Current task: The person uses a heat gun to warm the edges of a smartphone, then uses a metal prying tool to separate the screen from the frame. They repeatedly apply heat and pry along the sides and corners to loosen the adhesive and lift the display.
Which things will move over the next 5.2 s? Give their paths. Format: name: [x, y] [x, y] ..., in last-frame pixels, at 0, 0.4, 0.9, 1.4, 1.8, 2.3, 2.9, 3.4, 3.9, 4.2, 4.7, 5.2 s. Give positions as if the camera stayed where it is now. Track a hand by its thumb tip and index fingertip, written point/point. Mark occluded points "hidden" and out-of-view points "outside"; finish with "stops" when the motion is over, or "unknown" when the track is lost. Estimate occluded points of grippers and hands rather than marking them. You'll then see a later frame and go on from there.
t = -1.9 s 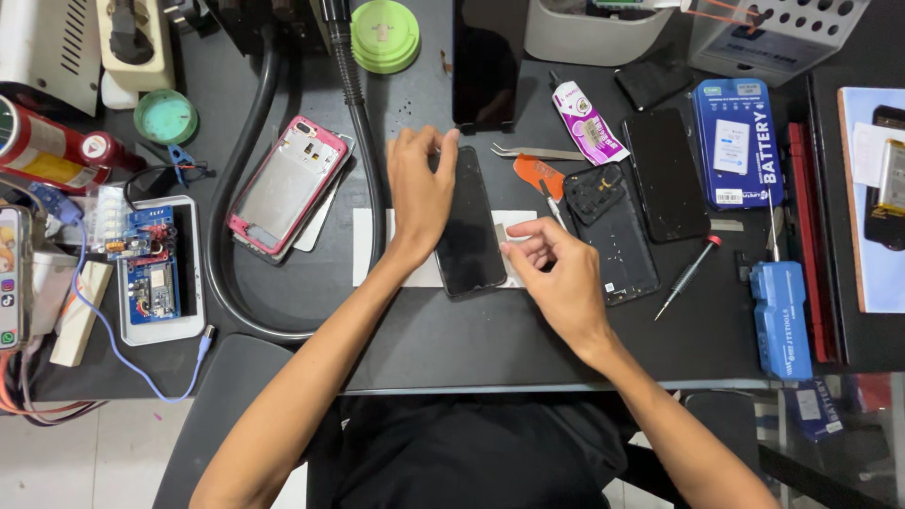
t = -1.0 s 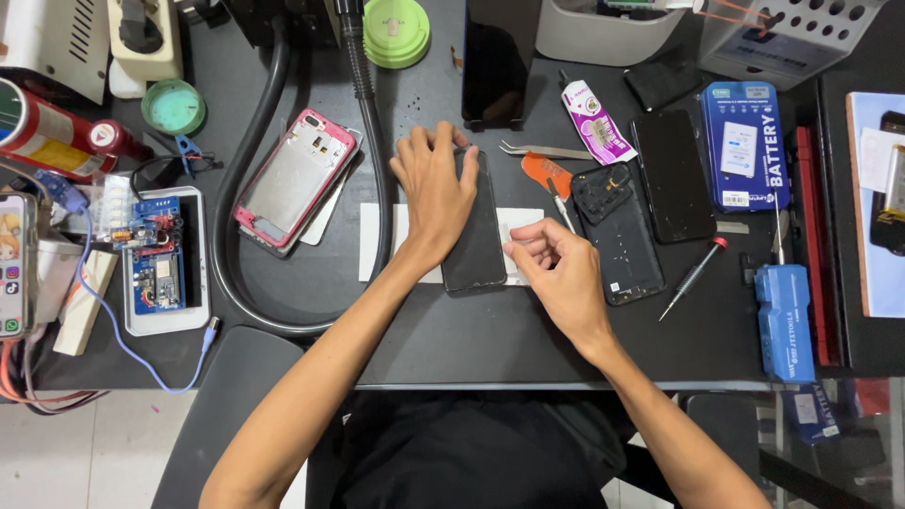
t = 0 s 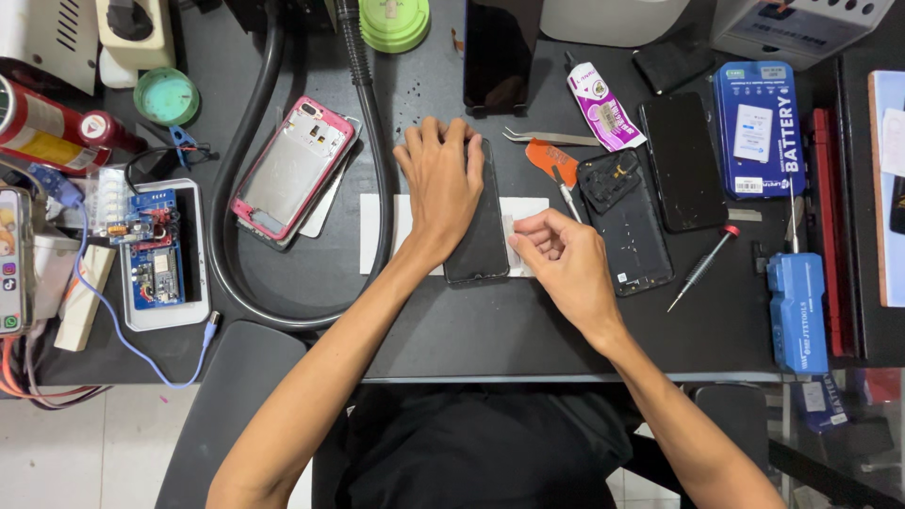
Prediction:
left hand: [478, 140]/[470, 139] [478, 140]/[470, 139] [492, 147]/[466, 139] [490, 146]/[465, 139] [489, 145]/[464, 137] [488, 143]/[463, 138] [488, 142]/[463, 137] [487, 140]/[462, 137] [488, 142]/[463, 135] [486, 133]/[465, 129] [410, 26]/[430, 7] outside

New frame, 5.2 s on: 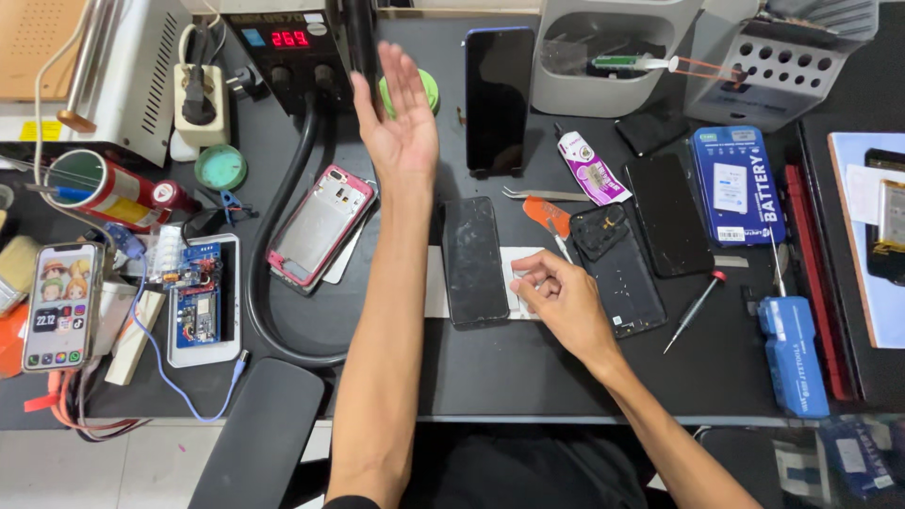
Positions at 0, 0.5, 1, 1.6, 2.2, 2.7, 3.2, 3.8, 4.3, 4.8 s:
hot air gun with black hose: [359, 40] [286, 56] [278, 88] [271, 121] [489, 206] [497, 232] [501, 254] [504, 264] [508, 268] [501, 262]
left hand: [351, 72]/[378, 49] [320, 32]/[351, 32] [88, 26]/[140, 19] [92, 95]/[176, 77] [474, 207]/[512, 206] [482, 238]/[524, 253] [480, 256]/[511, 283] [488, 270]/[506, 299] [491, 281]/[520, 299] [502, 284]/[514, 282]
right hand: [513, 285]/[516, 269] [517, 284]/[516, 268] [516, 289]/[516, 269] [532, 294]/[527, 278] [570, 287]/[562, 278] [569, 286]/[565, 281] [564, 289]/[561, 282] stops

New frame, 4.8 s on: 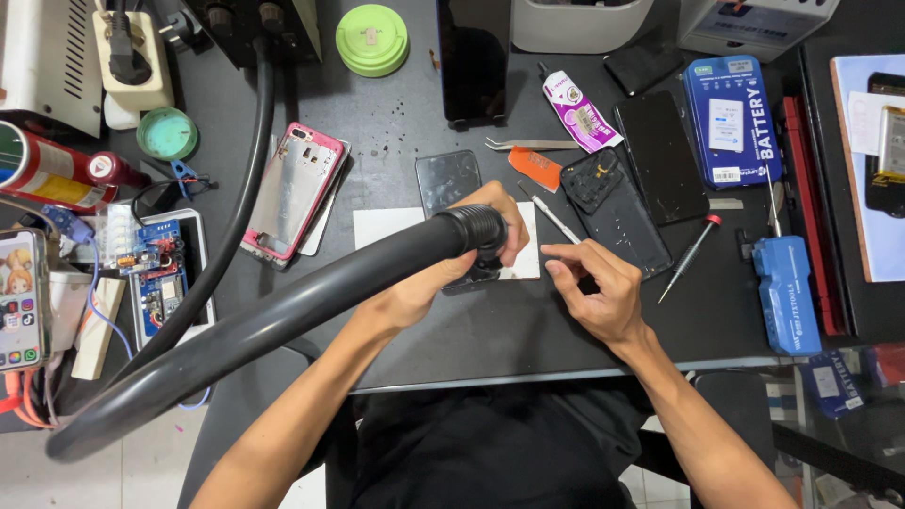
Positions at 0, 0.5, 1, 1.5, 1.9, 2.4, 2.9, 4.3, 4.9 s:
hot air gun with black hose: [484, 235] [463, 197] [451, 154] [458, 190] [460, 192] [458, 189] [468, 200] [455, 175] [463, 125]
left hand: [486, 262]/[499, 256] [475, 226]/[488, 210] [454, 174]/[481, 164] [433, 205]/[487, 205] [435, 209]/[489, 202] [432, 205]/[487, 203] [433, 212]/[495, 214] [425, 194]/[482, 192] [442, 136]/[486, 134]
right hand: [550, 261]/[550, 248] [553, 260]/[550, 246] [552, 261]/[551, 245] [549, 264]/[540, 245] [531, 284]/[510, 253] [528, 285]/[507, 260] [574, 244]/[566, 220] stops

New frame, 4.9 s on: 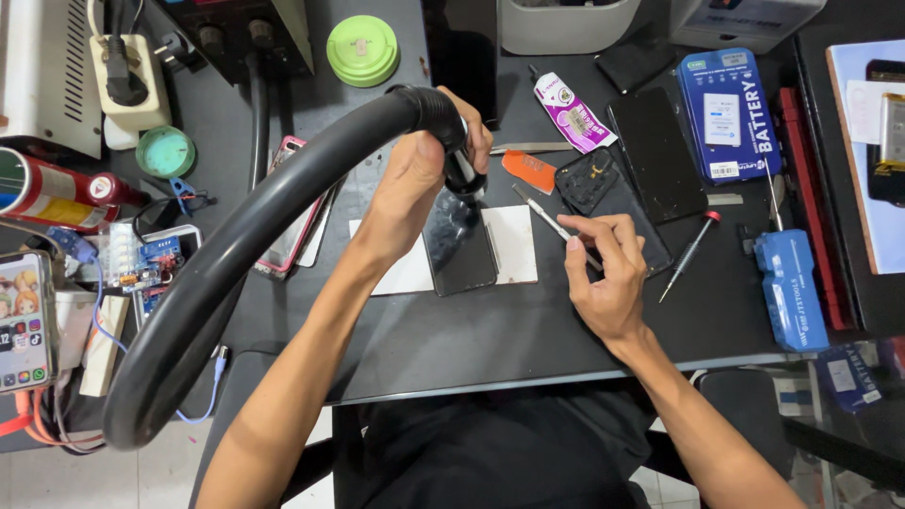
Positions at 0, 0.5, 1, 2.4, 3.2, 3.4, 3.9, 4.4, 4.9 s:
hot air gun with black hose: [447, 133] [451, 136] [455, 180] [489, 244] [449, 262] [435, 265] [441, 264] [474, 248] [464, 230]
left hand: [424, 145]/[472, 141] [433, 149]/[476, 148] [428, 197]/[478, 193] [482, 271]/[502, 273] [447, 291]/[465, 290] [418, 295]/[448, 292] [424, 295]/[454, 288] [463, 274]/[495, 273] [443, 252]/[491, 253]

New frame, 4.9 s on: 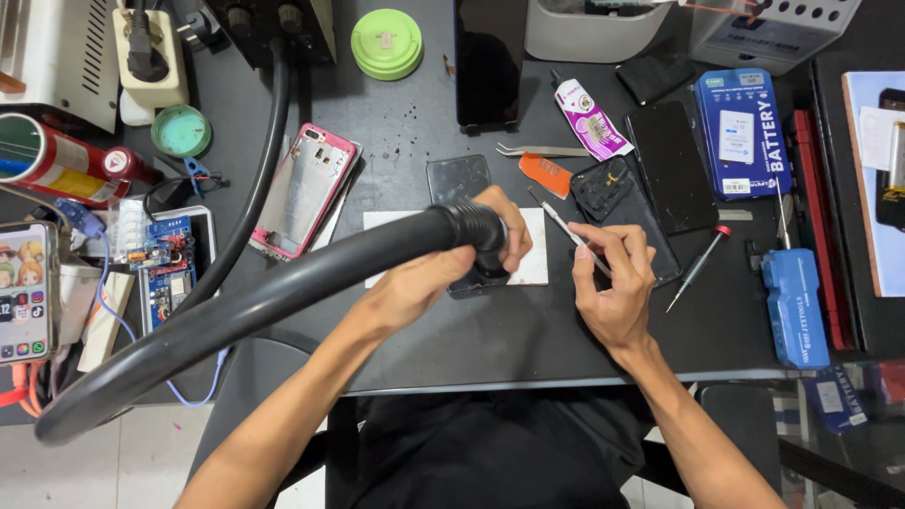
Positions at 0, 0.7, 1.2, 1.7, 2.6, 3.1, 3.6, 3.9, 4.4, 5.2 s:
hot air gun with black hose: [484, 233] [475, 165] [476, 119] [487, 115] [485, 190] [493, 214] [507, 247] [498, 265] [458, 268] [413, 183]
left hand: [465, 254]/[506, 257] [456, 182]/[502, 185] [457, 129]/[502, 142] [470, 127]/[514, 141] [473, 209]/[511, 214] [483, 238]/[517, 236] [505, 276]/[520, 274] [495, 298]/[512, 290] [445, 300]/[474, 288] [394, 202]/[436, 203]

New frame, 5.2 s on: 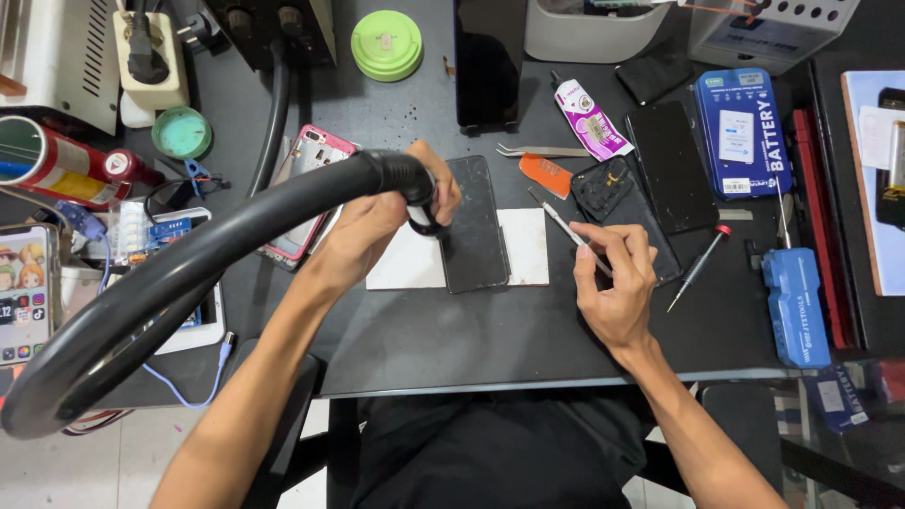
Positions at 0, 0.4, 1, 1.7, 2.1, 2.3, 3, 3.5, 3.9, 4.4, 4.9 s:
hot air gun with black hose: [413, 184] [418, 176] [443, 257] [504, 265] [492, 236] [484, 214] [481, 150] [472, 180] [481, 211] [478, 249] [431, 269]
left hand: [395, 203]/[436, 204] [396, 198]/[439, 203] [421, 281]/[463, 273] [499, 291]/[517, 285] [480, 260]/[510, 254] [466, 232]/[507, 234] [462, 168]/[501, 173] [441, 195]/[498, 199] [454, 231]/[503, 231] [466, 271]/[500, 272] [415, 297]/[454, 285]

